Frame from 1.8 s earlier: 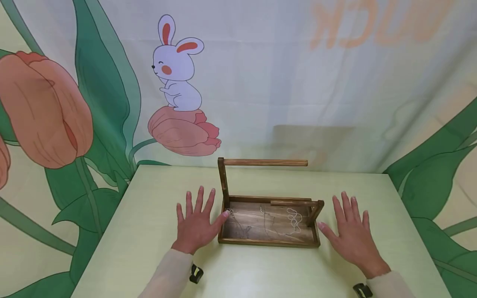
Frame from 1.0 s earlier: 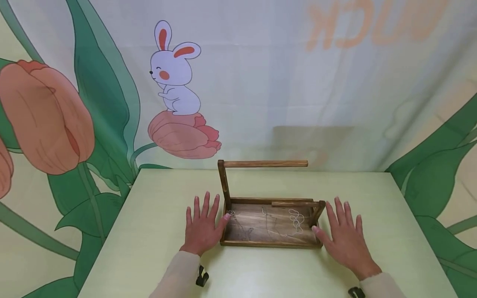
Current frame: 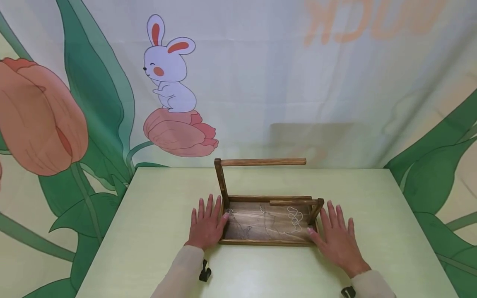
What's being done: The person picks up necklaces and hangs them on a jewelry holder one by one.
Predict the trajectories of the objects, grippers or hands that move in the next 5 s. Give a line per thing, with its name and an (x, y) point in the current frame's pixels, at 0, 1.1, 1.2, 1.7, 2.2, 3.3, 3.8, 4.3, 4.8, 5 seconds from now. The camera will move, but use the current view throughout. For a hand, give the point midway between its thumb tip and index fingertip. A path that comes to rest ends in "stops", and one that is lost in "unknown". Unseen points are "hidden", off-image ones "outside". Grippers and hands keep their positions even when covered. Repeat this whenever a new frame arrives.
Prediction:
right hand: (302, 210) (301, 215) (302, 216) (301, 221) (295, 224) (277, 216) (275, 220) stops

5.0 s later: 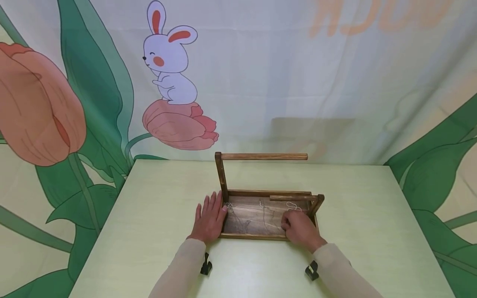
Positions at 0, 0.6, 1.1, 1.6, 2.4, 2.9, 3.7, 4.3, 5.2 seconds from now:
thin gold chain necklace: (291, 208) (290, 216) (289, 215) (289, 217) (288, 219) (286, 218) (278, 208) (266, 203) (260, 194)
right hand: (275, 218) (279, 210) (280, 207) (280, 205) (278, 197) (277, 192) (272, 186) (263, 182) (257, 173)

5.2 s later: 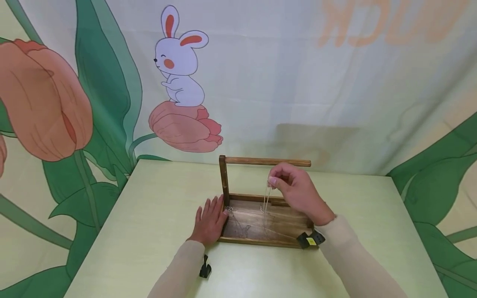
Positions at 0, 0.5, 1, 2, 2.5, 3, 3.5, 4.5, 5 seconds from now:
thin gold chain necklace: (267, 196) (265, 193) (265, 193) (269, 191) (273, 188) (275, 187) stops
right hand: (261, 177) (259, 172) (260, 168) (265, 163) (268, 163) (270, 162) stops

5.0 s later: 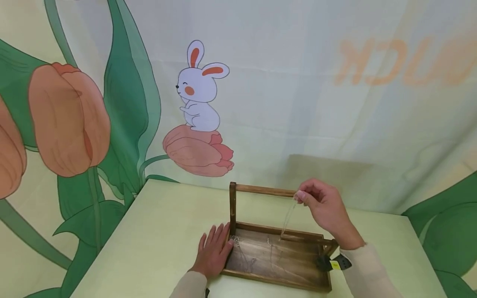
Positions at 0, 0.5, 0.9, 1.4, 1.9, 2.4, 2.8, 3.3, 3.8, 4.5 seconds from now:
thin gold chain necklace: (288, 216) (290, 216) (293, 214) (295, 214) (300, 215) (305, 214) (307, 213) (312, 213) (314, 213) (318, 211)
right hand: (285, 189) (287, 188) (289, 189) (292, 188) (297, 188) (300, 188) (304, 188) (308, 187) (312, 185) (318, 183)

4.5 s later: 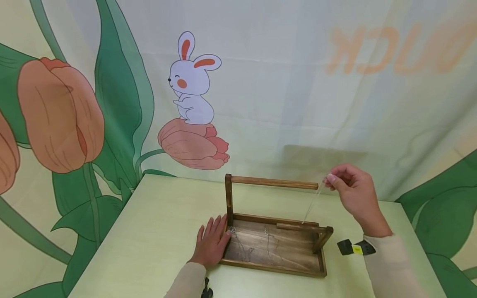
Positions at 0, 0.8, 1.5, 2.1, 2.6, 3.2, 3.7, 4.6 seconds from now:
thin gold chain necklace: (312, 201) (312, 197) (308, 194) (298, 195) (294, 194) (290, 192) (284, 190) (273, 192)
right hand: (312, 173) (312, 170) (306, 168) (297, 169) (291, 169) (286, 168) (280, 168) (270, 168)

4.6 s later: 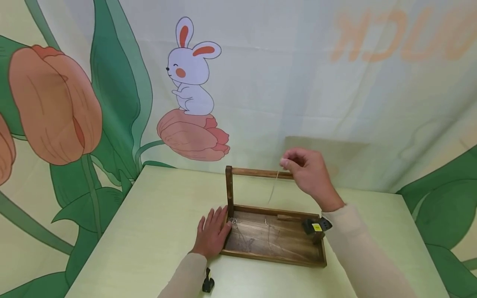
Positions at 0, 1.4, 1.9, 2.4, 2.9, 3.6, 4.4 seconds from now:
thin gold chain necklace: (274, 185) (262, 184) (257, 186) (251, 185) (243, 186) (242, 189) (242, 191)
right hand: (271, 161) (258, 160) (252, 160) (245, 160) (240, 160) (237, 163) (235, 167)

